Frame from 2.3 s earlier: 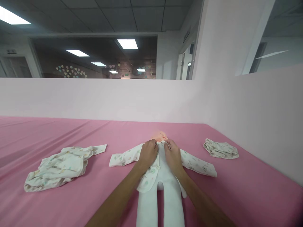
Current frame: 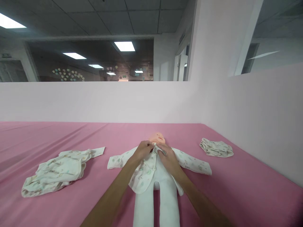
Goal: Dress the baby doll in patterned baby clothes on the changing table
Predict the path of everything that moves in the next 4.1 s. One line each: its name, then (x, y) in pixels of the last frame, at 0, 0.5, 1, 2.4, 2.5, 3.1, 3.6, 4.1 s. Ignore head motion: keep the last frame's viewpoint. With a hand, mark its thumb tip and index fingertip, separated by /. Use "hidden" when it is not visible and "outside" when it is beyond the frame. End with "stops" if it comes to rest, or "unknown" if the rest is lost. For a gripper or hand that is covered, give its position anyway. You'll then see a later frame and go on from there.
left hand: (154, 146)/(153, 148) (150, 158)/(153, 158) (150, 151)/(152, 155) (152, 155)/(153, 159) (152, 154)/(152, 159) (154, 154)/(153, 159) (153, 153)/(153, 158) (150, 176)/(153, 171)
right hand: (160, 151)/(155, 145) (165, 157)/(165, 158) (166, 153)/(162, 153) (159, 153)/(154, 153) (158, 154)/(153, 154) (162, 158)/(155, 154) (161, 157)/(156, 154) (171, 172)/(168, 170)

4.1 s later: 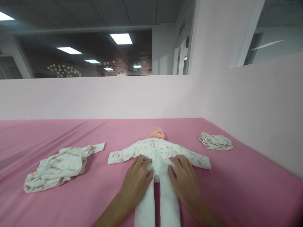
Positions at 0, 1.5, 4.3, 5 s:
baby doll: (157, 167) (157, 167) (158, 147) (158, 149)
patterned baby shirt: (157, 152) (152, 151) (158, 138) (157, 139)
left hand: (150, 170)/(153, 166) (155, 158)/(158, 161) (151, 135)/(146, 137) (142, 149)/(141, 144)
right hand: (171, 166)/(168, 164) (161, 155)/(158, 153) (166, 136)/(165, 139) (212, 145)/(208, 144)

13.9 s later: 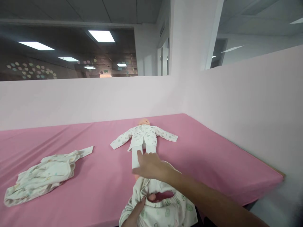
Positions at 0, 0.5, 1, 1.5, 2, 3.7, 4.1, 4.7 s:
patterned baby pants: (160, 203) (158, 197) (151, 194) (149, 178) (149, 185) (152, 181) (150, 181) (157, 180)
left hand: (145, 190)/(149, 186) (142, 185)/(151, 182) (131, 178)/(140, 168) (130, 166)/(142, 161) (136, 166)/(142, 164) unknown
right hand: (134, 171)/(137, 157) (133, 158)/(139, 145) (135, 167)/(139, 149) (134, 193)/(136, 174) (142, 175)/(137, 177) (143, 160)/(141, 157) (160, 198)/(155, 176) (167, 165)/(168, 168)

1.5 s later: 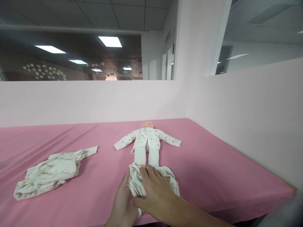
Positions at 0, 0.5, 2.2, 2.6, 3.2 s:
patterned baby pants: (152, 182) (152, 189) (156, 185) (153, 185) (161, 184)
right hand: (138, 196)/(139, 177) (146, 178)/(141, 180) (146, 164)/(145, 160) (163, 203)/(158, 180) (171, 170)/(172, 173)

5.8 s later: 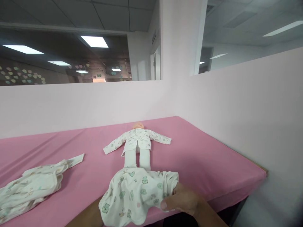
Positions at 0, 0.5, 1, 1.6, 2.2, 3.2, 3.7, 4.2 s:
patterned baby pants: (137, 192) (146, 188) (148, 190) (141, 200) (143, 197) (142, 184) (142, 181) (140, 180)
right hand: (162, 204)/(151, 189) (154, 178)/(150, 179) (151, 174)/(146, 172) (146, 191)/(146, 210) (146, 199)/(141, 214) (157, 161)/(146, 166) (151, 165)/(148, 166) (146, 182)/(145, 169)

